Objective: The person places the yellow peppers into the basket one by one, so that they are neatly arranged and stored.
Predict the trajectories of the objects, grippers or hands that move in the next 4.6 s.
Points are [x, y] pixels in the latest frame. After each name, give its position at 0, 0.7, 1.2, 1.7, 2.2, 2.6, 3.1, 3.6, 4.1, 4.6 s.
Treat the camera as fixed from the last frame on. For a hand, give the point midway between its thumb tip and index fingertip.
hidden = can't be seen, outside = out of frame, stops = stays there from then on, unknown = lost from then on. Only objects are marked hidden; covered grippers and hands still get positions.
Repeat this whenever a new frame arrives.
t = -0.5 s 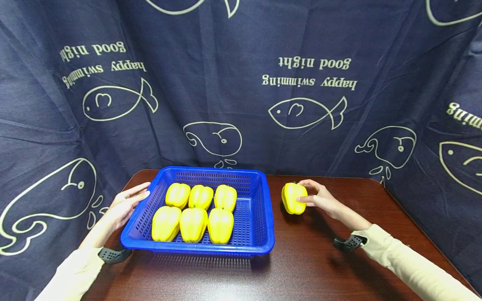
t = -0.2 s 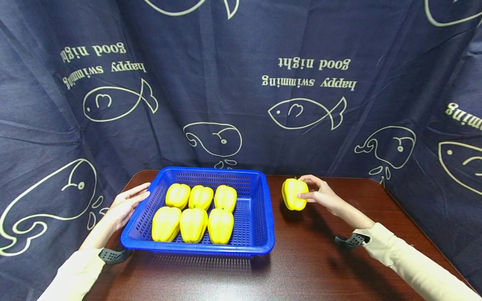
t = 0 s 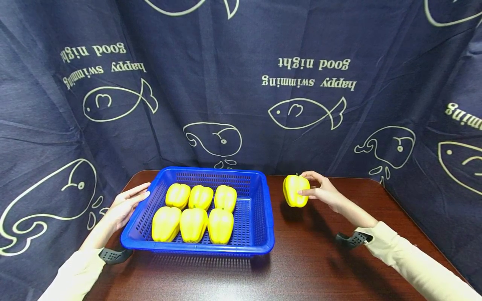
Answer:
yellow bell pepper: [296, 191] [283, 181] [255, 180] [230, 183] [213, 182] [201, 184] [191, 188] [186, 191] stops
right hand: [301, 185] [288, 174] [259, 173] [234, 175] [216, 175] [203, 176] [192, 181] [188, 184] stops

